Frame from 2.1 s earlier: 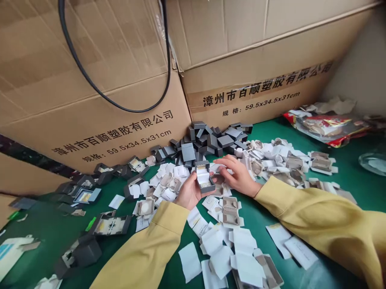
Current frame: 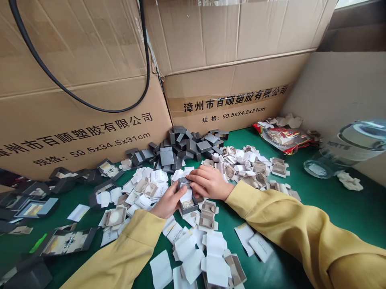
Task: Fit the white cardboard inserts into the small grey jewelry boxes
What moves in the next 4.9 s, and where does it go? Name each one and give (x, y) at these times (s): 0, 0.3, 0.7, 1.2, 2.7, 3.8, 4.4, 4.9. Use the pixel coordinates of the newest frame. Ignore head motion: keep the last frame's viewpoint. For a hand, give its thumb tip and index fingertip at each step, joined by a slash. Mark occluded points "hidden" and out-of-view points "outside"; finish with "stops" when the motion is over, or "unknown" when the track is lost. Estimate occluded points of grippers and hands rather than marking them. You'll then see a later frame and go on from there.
small grey hinged jewelry box: (186, 197) (181, 191) (173, 192) (170, 190) (169, 189) (181, 178) stops
white cardboard insert: (186, 195) (180, 187) (174, 187) (172, 185) (171, 184) hidden hidden hidden
white folded cardboard insert: hidden hidden (196, 164) (192, 175) (188, 178) (192, 169) (187, 178) (188, 176)
left hand: (187, 186)/(189, 178) (183, 181)/(189, 178) (173, 179)/(187, 179) (171, 178)/(180, 177) (171, 176)/(180, 177) (177, 182)/(176, 170) (180, 184)/(177, 170) (181, 183)/(177, 170)
right hand: (191, 183)/(188, 178) (210, 157)/(218, 157) (202, 157)/(197, 158) (197, 170)/(192, 164) (191, 185)/(186, 172) (194, 176)/(192, 165) (189, 188)/(184, 173) (190, 186)/(185, 170)

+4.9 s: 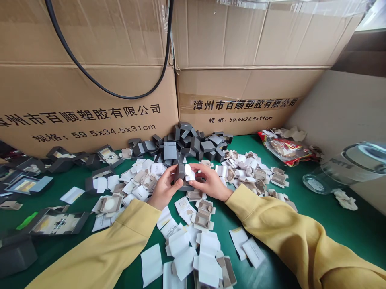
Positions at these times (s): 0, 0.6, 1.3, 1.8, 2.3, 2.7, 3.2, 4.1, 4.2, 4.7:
white folded cardboard insert: (189, 173) (188, 176) (180, 172) (180, 173) (181, 176) (182, 176) (188, 180) (190, 184) stops
left hand: (183, 179)/(179, 166) (181, 178)/(177, 165) (173, 171)/(176, 166) (174, 172)/(176, 167) (176, 174)/(178, 166) (177, 174)/(179, 167) (184, 182)/(181, 168) stops
right hand: (190, 183)/(188, 167) (188, 186)/(188, 175) (189, 190)/(184, 177) (191, 188)/(184, 180) (188, 195)/(185, 185) (189, 195)/(185, 188) (187, 187)/(187, 177) (188, 189)/(185, 186) stops

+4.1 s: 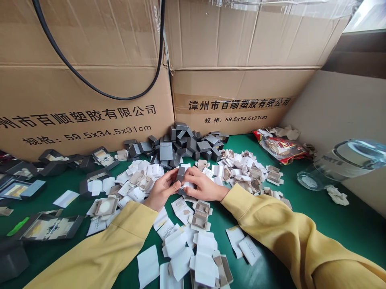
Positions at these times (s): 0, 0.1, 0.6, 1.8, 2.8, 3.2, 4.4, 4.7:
small grey hinged jewelry box: (182, 177) (182, 177) (180, 177) (178, 176) (176, 175) (175, 173) (181, 180) (182, 180)
white folded cardboard insert: (186, 185) (186, 185) (185, 186) hidden (177, 174) (178, 173) (186, 187) (187, 188)
left hand: (180, 182)/(180, 169) (181, 182)/(180, 169) (179, 181)/(181, 169) (177, 178)/(179, 169) (169, 172)/(175, 167) (176, 177)/(176, 167) (182, 182)/(184, 170) (184, 182)/(185, 171)
right hand: (184, 189)/(182, 187) (184, 189)/(181, 187) (184, 192)/(181, 186) (183, 189)/(181, 189) (187, 185)/(179, 180) (188, 185)/(180, 179) (187, 179)/(187, 181) (186, 181)/(188, 182)

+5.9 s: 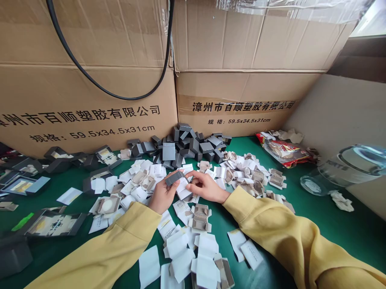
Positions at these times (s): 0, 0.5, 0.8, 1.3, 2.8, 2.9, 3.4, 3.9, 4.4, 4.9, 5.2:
small grey hinged jewelry box: (178, 181) (180, 182) (178, 182) (186, 176) (190, 179) (192, 180) (195, 189) (192, 189) (189, 186) (188, 181) (187, 182)
white folded cardboard insert: (183, 189) (186, 191) (184, 190) (188, 181) hidden hidden hidden hidden hidden hidden hidden
left hand: (180, 180)/(182, 172) (182, 183)/(183, 172) (179, 179)/(181, 173) (183, 181)/(183, 176) (184, 190)/(180, 169) (186, 192)/(184, 171) (186, 196)/(193, 183) (184, 196)/(188, 185) (181, 191)/(185, 180) (182, 190)/(183, 174) (182, 190)/(182, 173)
right hand: (187, 187)/(187, 181) (189, 189)/(190, 182) (188, 187)/(188, 182) (189, 179)/(192, 175) (189, 184)/(189, 184) (190, 187)/(190, 188) (189, 190)/(190, 187) (188, 184)/(190, 184) (192, 182)/(187, 178) (195, 184)/(189, 174) (196, 190)/(187, 175)

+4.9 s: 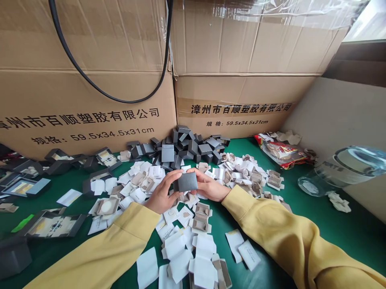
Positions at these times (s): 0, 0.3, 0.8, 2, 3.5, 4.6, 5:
small grey hinged jewelry box: (186, 182) (185, 183) (177, 173) hidden hidden hidden hidden
grey jewelry box with yellow glue patch: hidden hidden hidden hidden (192, 177) (179, 171) (180, 172)
left hand: (180, 191)/(181, 176) (181, 191)/(180, 175) (175, 186)/(169, 168) (158, 150)/(143, 135) (188, 174)/(190, 169) (172, 166)/(185, 170) (172, 166)/(186, 169)
right hand: (192, 185)/(187, 175) (194, 191)/(185, 176) (195, 174)/(196, 171) (190, 180)/(187, 178) (201, 174)/(193, 165) (201, 170)/(198, 169) (196, 171)/(192, 167)

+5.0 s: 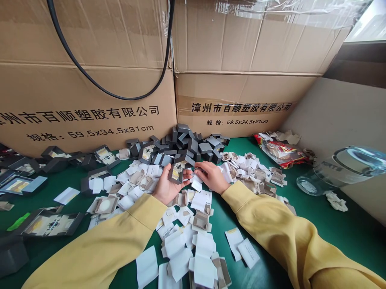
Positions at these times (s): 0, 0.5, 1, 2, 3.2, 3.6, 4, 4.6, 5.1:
grey jewelry box with yellow glue patch: (180, 170) (180, 170) (181, 171) (181, 170) (185, 167) (186, 169) (191, 177) (190, 177) (188, 178)
white cardboard insert with flaps: hidden hidden hidden (217, 171) (193, 190) (194, 181) hidden hidden hidden
left hand: (172, 164)/(187, 168) (172, 164)/(186, 169) (173, 165)/(187, 169) (174, 165)/(188, 169) (179, 165)/(188, 166) (180, 166)/(184, 161) (185, 171)/(190, 165) (191, 184)/(191, 167) (194, 187)/(193, 165)
right hand: (196, 170)/(193, 166) (221, 163)/(225, 155) (220, 168)/(217, 167) (219, 160)/(211, 165) (186, 193)/(185, 181) (198, 181)/(189, 178) (198, 181)/(189, 178) (199, 183)/(191, 175) (195, 187)/(186, 180)

